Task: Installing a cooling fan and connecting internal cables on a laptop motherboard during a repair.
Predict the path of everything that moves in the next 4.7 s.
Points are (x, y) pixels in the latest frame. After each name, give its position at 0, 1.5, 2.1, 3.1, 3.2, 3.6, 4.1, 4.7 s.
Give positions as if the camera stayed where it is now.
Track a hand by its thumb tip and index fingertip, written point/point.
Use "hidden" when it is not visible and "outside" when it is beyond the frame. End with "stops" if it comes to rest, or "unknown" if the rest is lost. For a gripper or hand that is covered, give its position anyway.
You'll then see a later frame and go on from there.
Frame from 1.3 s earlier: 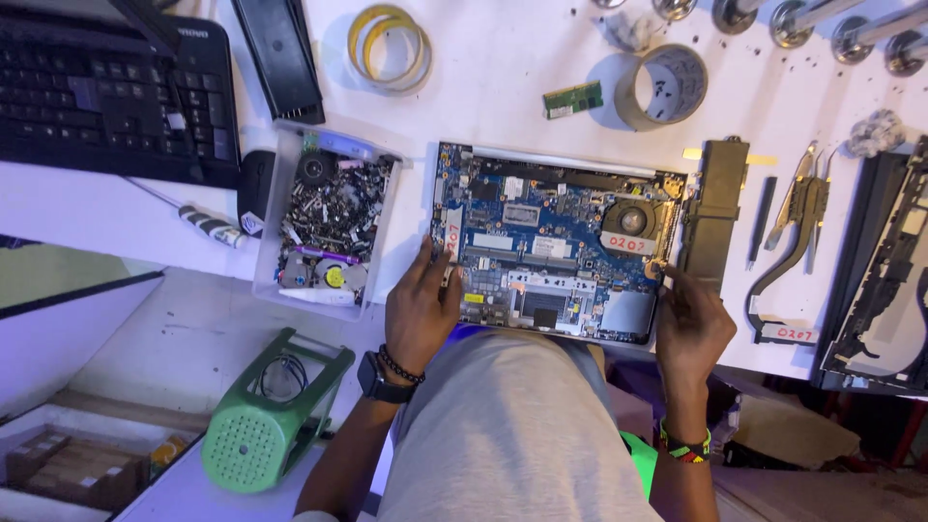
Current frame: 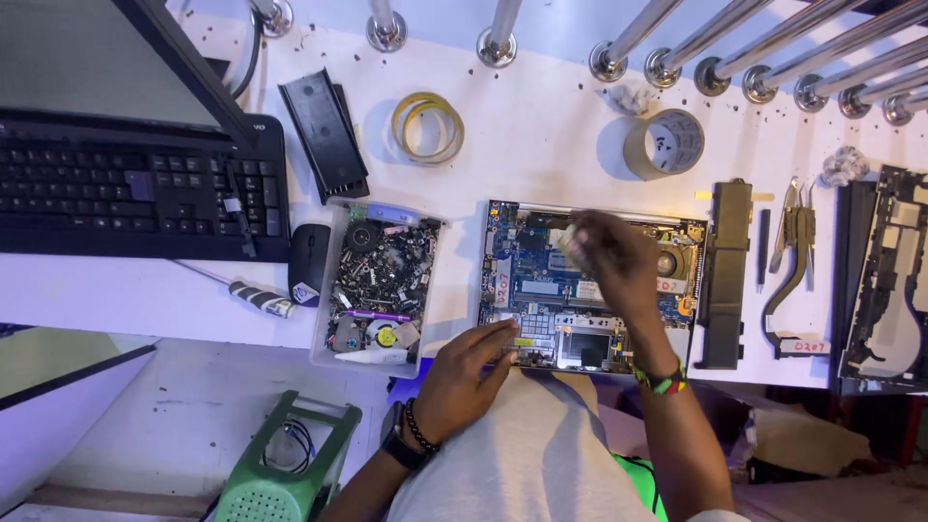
green RAM module: (570, 246) (542, 285) (553, 291) (544, 289) (544, 289) (535, 287) (542, 290) (542, 290)
left hand: (513, 356)/(519, 327) (529, 285)/(533, 273) (537, 282)/(544, 264) (527, 290)/(529, 277) (527, 291)/(527, 279) (522, 293)/(529, 277) (575, 457)/(581, 443) (572, 453)/(572, 460)
right hand: (583, 235)/(576, 218) (562, 280)/(549, 278) (572, 292)/(563, 277) (549, 283)/(541, 277) (548, 284)/(541, 278) (559, 294)/(549, 284) (619, 328)/(583, 313) (702, 337)/(678, 320)

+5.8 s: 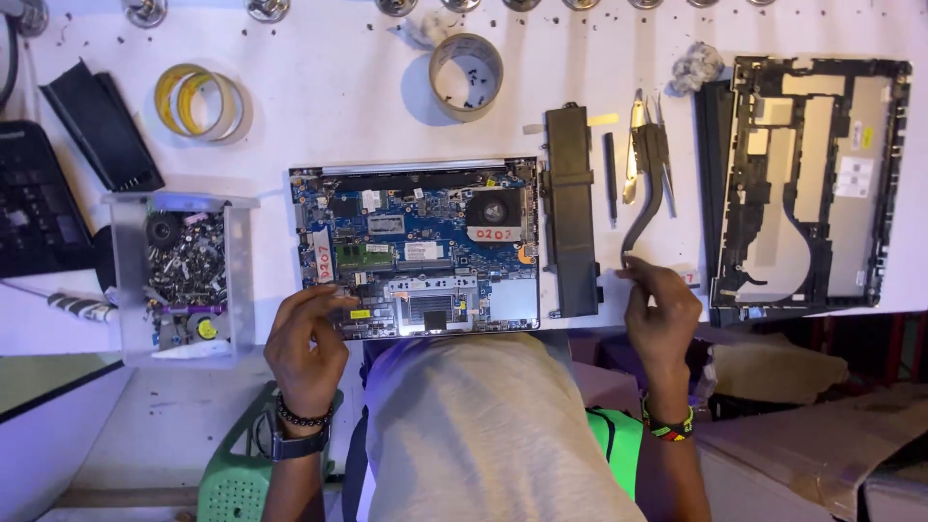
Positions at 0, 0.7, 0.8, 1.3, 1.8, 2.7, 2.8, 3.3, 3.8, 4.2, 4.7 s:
black curved heat pipe heatsink: (650, 207) (648, 205) (675, 201) (459, 252) (432, 280) (451, 234) (448, 234) (451, 231) stops
left hand: (320, 302)/(343, 300) (315, 311)/(312, 297) (313, 311)/(310, 295) (285, 332)/(270, 302) (346, 293)/(352, 264) (397, 241)/(388, 211) (396, 246)/(386, 215) (396, 237)/(381, 206) (393, 230)/(382, 203) (396, 230)/(387, 208) (400, 230)/(388, 208)
right hand: (641, 282)/(624, 260) (629, 267)/(639, 256) (632, 278)/(647, 263) (468, 329)/(461, 314) (463, 303)/(458, 298) (500, 250)/(510, 215) (495, 254)/(508, 210) (532, 239)/(518, 215) (527, 226)/(524, 216) (515, 228)/(515, 209) (508, 238)/(517, 210)

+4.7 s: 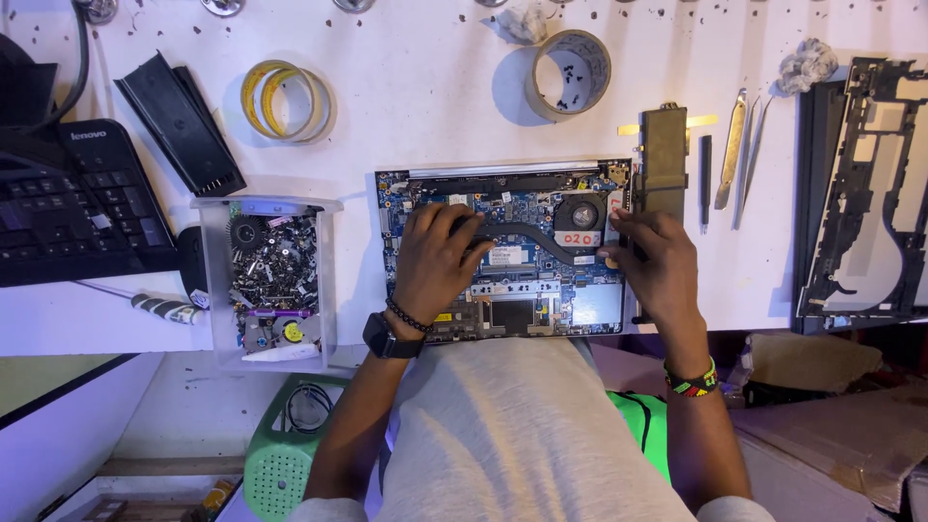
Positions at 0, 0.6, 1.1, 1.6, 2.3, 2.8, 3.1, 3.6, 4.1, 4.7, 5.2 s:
black curved heat pipe heatsink: (526, 229) (518, 228) (524, 228) (524, 229) (524, 224) (524, 226) (543, 241) (518, 228) (534, 239) (520, 233) (497, 225)
slim black screwdriver: (705, 181) (705, 181) (705, 181) (705, 181) (705, 181) (705, 181) (705, 181) (705, 181) (705, 180) (617, 197) (534, 188)
left hand: (493, 242)/(480, 219) (555, 274)/(569, 257) (573, 271)/(589, 261) (589, 267)/(614, 257) (614, 244)/(620, 213) (612, 253)/(625, 214) (540, 272)/(544, 243) (484, 261)/(477, 236) (512, 285)/(520, 262) (490, 261)/(491, 241) (493, 256)/(489, 233)
right hand: (600, 250)/(612, 223) (612, 247)/(611, 224) (620, 246)/(626, 239) (623, 237)/(635, 230) (627, 246)/(629, 238) (634, 233)/(643, 231) (586, 240)/(608, 218) (571, 250)/(601, 214) (709, 207)/(729, 198) (611, 216)/(634, 184) (503, 201)/(514, 185)

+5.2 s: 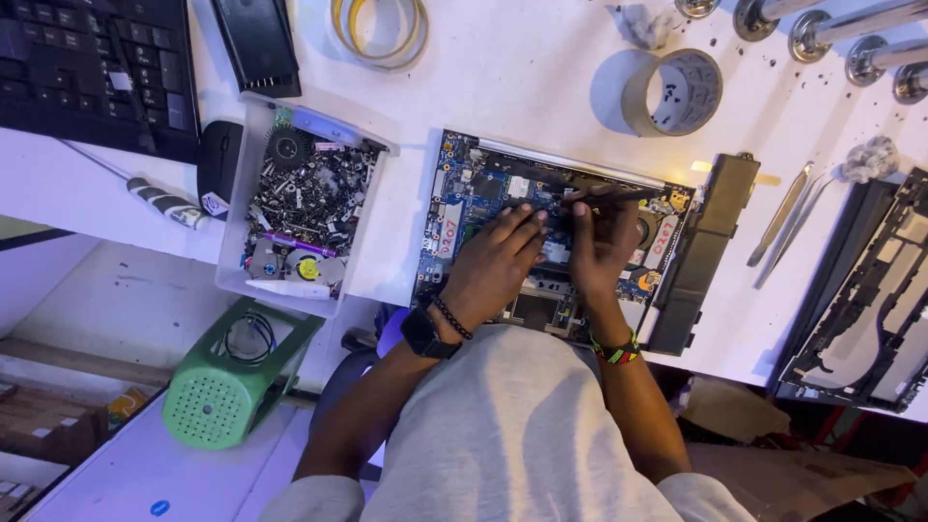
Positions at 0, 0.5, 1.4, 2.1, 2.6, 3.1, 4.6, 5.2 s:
black curved heat pipe heatsink: (558, 222) (560, 226) (637, 245) stops
slim black screwdriver: (609, 197) (604, 203) (592, 214) (594, 214) (599, 221) (601, 218) (537, 223) (528, 264)
left hand: (548, 252)/(552, 228) (543, 253)/(546, 230) (582, 209)/(599, 203) (590, 208)/(610, 196) (593, 207)/(610, 215) (597, 211)/(611, 210) (477, 254)/(491, 238) (523, 281)/(531, 251)
right hand: (581, 201)/(596, 189) (575, 205)/(588, 194) (566, 216)/(573, 202) (566, 214)/(575, 213) (568, 203)/(587, 209) (567, 203)/(587, 213) (515, 227)/(529, 216) (509, 248)/(521, 228)

